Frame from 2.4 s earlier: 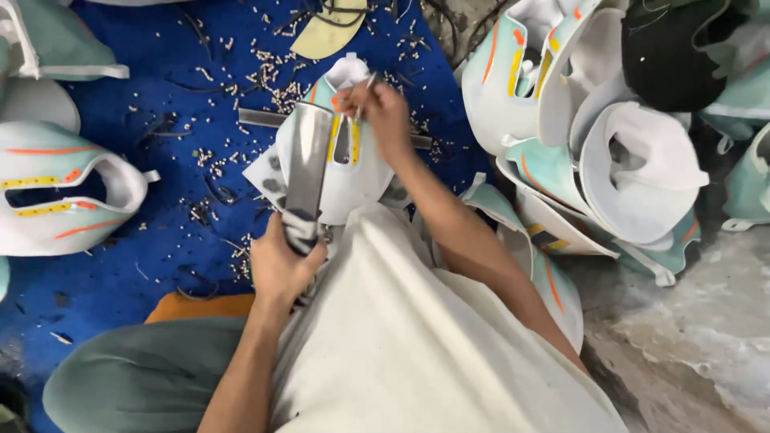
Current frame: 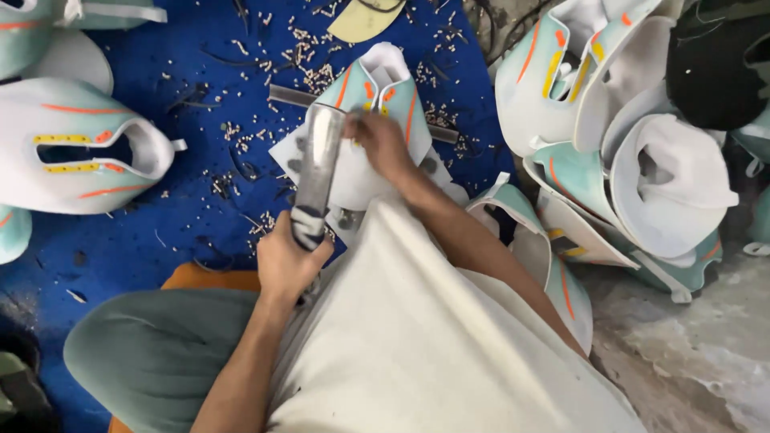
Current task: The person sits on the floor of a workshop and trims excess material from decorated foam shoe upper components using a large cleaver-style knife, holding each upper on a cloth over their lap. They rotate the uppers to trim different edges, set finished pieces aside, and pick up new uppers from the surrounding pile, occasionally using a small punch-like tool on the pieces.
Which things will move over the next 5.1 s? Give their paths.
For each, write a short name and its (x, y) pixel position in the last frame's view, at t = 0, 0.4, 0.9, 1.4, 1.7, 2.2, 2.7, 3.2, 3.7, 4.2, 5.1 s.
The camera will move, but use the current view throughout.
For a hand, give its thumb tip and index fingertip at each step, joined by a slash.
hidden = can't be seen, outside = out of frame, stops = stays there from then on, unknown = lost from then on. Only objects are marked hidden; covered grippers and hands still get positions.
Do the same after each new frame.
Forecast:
flat metal cleaver-like bar with wrapped handle: (315, 183) (198, 346) (172, 324) (179, 291) (322, 168) (325, 165) (327, 145) (289, 264) (284, 289) stops
small metal hole punch: (355, 124) (359, 109) (362, 96) (366, 83) (380, 81) (372, 80) (358, 79) (444, 129) (715, 109) (564, 134) hidden
white and mint shoe upper with orange stripes: (367, 132) (367, 132) (367, 132) (367, 132) (367, 132) (367, 132) (367, 132) (367, 132) outside hidden hidden
black and olive shoe upper: (719, 70) (719, 70) (719, 70) (719, 70) (719, 70) (719, 70) (719, 70) (719, 70) outside (473, 72) (378, 75)
left hand: (327, 240)/(301, 220) (308, 248)/(275, 233) (312, 241)/(279, 232) (320, 240)/(284, 219) (331, 223)/(303, 209) (333, 212)/(303, 196) (331, 197)/(299, 174) (294, 268)/(257, 262) (253, 36)/(240, 24) (267, 173)/(283, 164) (339, 66)/(343, 40)
right hand: (347, 132)/(340, 125) (349, 111)/(346, 113) (354, 95)/(355, 101) (358, 81)/(354, 83) (368, 79)/(357, 80) (366, 78)/(360, 70) (359, 77)/(357, 68) (459, 117)/(444, 115) (687, 90)/(717, 67) (521, 152)/(526, 143) (412, 89)/(412, 49)

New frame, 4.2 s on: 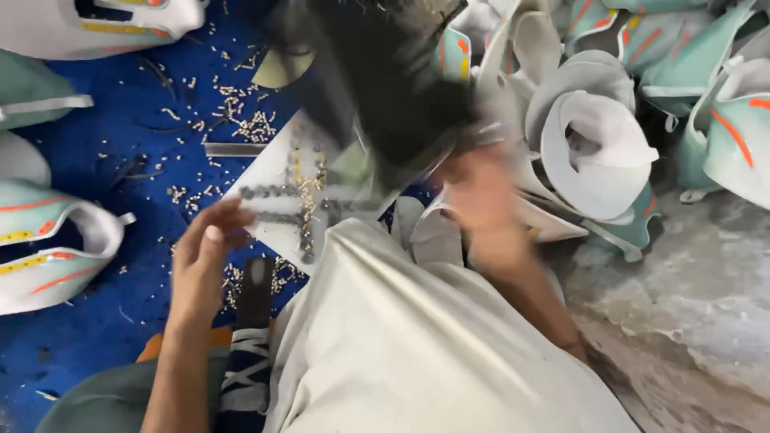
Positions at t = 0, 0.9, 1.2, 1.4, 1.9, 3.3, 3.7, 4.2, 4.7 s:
flat metal cleaver-like bar with wrapped handle: (250, 331) (250, 331) (250, 331) (250, 331) (250, 331) (264, 231) (184, 411) (100, 341) (219, 202)
small metal hole punch: (484, 132) hidden hidden hidden hidden (336, 120) (321, 155) (324, 119) (322, 105)
black and olive shoe upper: (385, 90) (293, 110) (302, 140) (308, 164) (306, 161) (291, 166) stops
left hand: (209, 223)/(226, 210) (248, 111)/(245, 86) (257, 176)/(278, 160) (283, 216)/(306, 190) (309, 246)/(315, 214) (288, 282)/(257, 262) (292, 310)/(247, 280) (271, 292)/(228, 277) (285, 259)/(248, 243)
right hand: (450, 156)/(451, 147) (338, 113)/(328, 76) (364, 145)/(318, 115) (362, 197)/(329, 166) (358, 201)/(339, 183) (323, 129)/(322, 133) (311, 153)/(307, 153) (314, 118)/(310, 121) (321, 94)/(316, 100)

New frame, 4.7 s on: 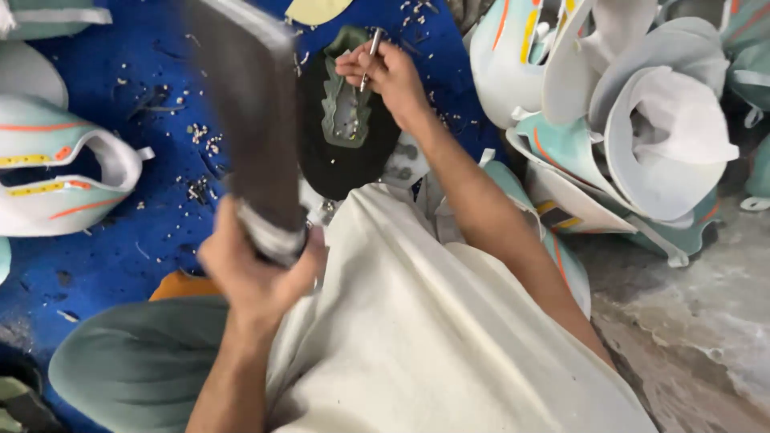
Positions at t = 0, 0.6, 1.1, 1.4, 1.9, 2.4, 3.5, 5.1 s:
flat metal cleaver-like bar with wrapped handle: (256, 150) (251, 146) (314, 166) (242, 198) (302, 184) (302, 175) (286, 170) (280, 258)
small metal hole punch: (369, 59) (375, 53) (406, 55) (335, 104) (337, 122) hidden (349, 60) (409, 88)
black and olive shoe upper: (345, 118) (345, 118) (345, 118) (345, 118) (345, 118) (345, 118) (345, 118) (293, 81)
left hand: (319, 220)/(282, 198) (310, 226)/(273, 205) (328, 214)/(294, 196) (301, 260)/(261, 244) (318, 233)/(289, 217) (317, 222)/(289, 218) (311, 209)/(281, 203) (219, 156)/(216, 107)
right hand: (370, 46)/(363, 52) (368, 40)/(362, 47) (394, 46)/(384, 47) (330, 96)/(326, 95) (329, 128)/(324, 122) (327, 110)/(323, 102) (334, 61)/(332, 52) (392, 90)/(386, 71)

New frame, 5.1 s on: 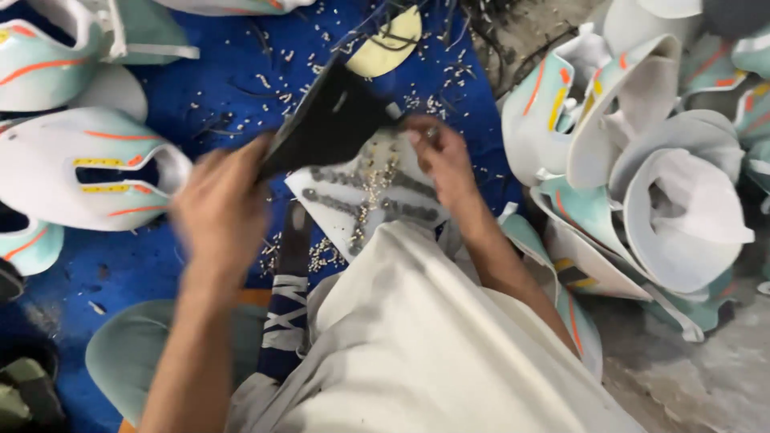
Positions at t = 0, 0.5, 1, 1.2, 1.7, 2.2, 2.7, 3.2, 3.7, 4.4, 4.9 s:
small metal hole punch: (427, 135) (422, 183) (635, 147) (592, 160) (446, 146) hidden hidden hidden hidden hidden hidden
black and olive shoe upper: (327, 120) (222, 193) (116, 265) stops
white and mint shoe upper with orange stripes: (611, 106) (611, 106) (616, 96) (481, 117) (388, 139) (380, 131) (419, 114) (414, 125) (412, 132) stops
right hand: (412, 135)/(407, 119) (406, 183)/(396, 182) (592, 129)/(622, 126) (547, 158)/(570, 132) (418, 170)/(424, 126) (417, 186)/(414, 176) (418, 127)/(409, 107) (395, 139)/(389, 113) (395, 124)/(390, 104) (409, 182)/(404, 157) (405, 181)/(405, 150)

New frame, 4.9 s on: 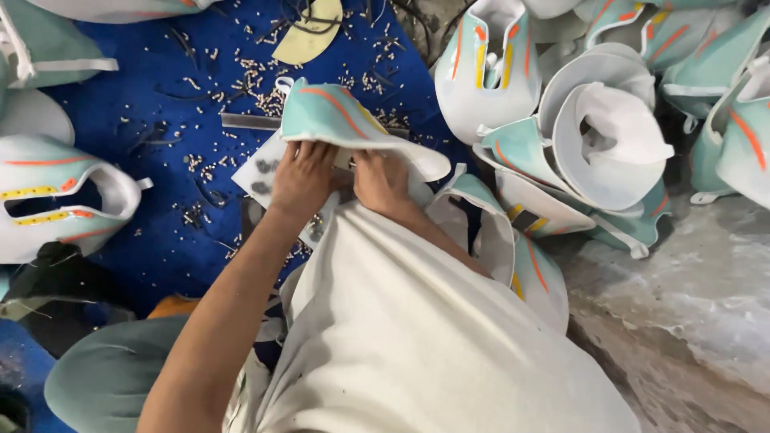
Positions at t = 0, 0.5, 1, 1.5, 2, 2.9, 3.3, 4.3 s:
flat metal cleaver-like bar with wrapped handle: (253, 229) (253, 229) (253, 229) (253, 229) (265, 317) (214, 218) (298, 206) (209, 323)
small metal hole punch: hidden hidden (409, 126) (389, 141) (375, 151) (330, 147) (361, 121) (338, 112)
white and mint shoe upper with orange stripes: (355, 125) (372, 122) (327, 139) (326, 132) (321, 140) stops
left hand: (339, 182)/(335, 136) (414, 194)/(437, 166) (283, 145)/(275, 126) (286, 189)/(304, 166) (295, 252)/(298, 217) (274, 297)/(217, 246) (318, 262)/(290, 245) (310, 251)/(279, 250)
right hand: (361, 170)/(356, 139) (351, 183)/(346, 146) (378, 152)/(400, 105) (384, 162)/(359, 136) (364, 153)/(365, 152) (326, 154)/(317, 143) (346, 125)/(339, 128) (329, 120)/(329, 123)

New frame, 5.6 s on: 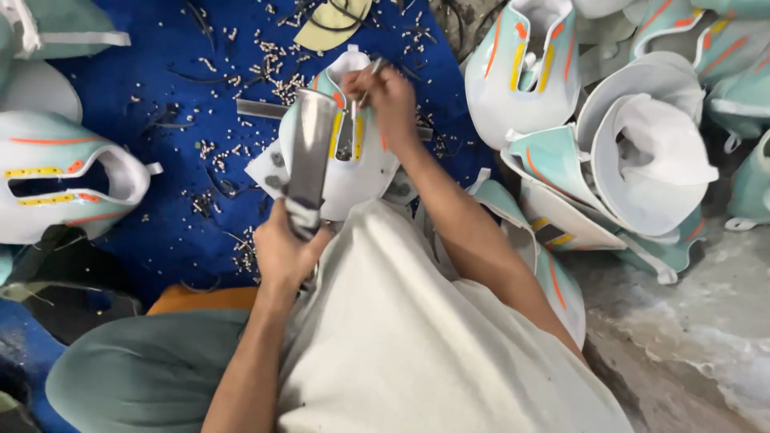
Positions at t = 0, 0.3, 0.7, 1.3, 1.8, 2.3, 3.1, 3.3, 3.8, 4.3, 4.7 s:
flat metal cleaver-like bar with wrapped handle: (308, 174) (186, 149) (319, 176) (168, 404) (185, 241) (258, 171) (221, 290) (297, 175) (300, 169) (308, 135) (271, 289)
small metal hole punch: (369, 82) (371, 71) (378, 84) (330, 117) (336, 102) (347, 76) (341, 96) (352, 82) (342, 78) (392, 96) (424, 107)
left hand: (328, 222)/(289, 190) (316, 240)/(271, 199) (331, 223)/(302, 205) (300, 310)/(240, 295) (286, 265)/(240, 254) (305, 232)/(270, 217) (313, 221)/(277, 214) (321, 224)/(291, 211) (315, 216)/(288, 202) (320, 194)/(290, 183) (293, 324)/(249, 313)
right hand: (366, 72)/(358, 84) (362, 64)/(358, 66) (371, 78)/(370, 89) (320, 126)/(324, 131) (327, 101)/(324, 103) (341, 71)/(334, 75) (328, 98)/(328, 97) (346, 76)/(337, 82) (334, 78)/(327, 82) (335, 87)/(331, 71) (438, 92)/(423, 90)

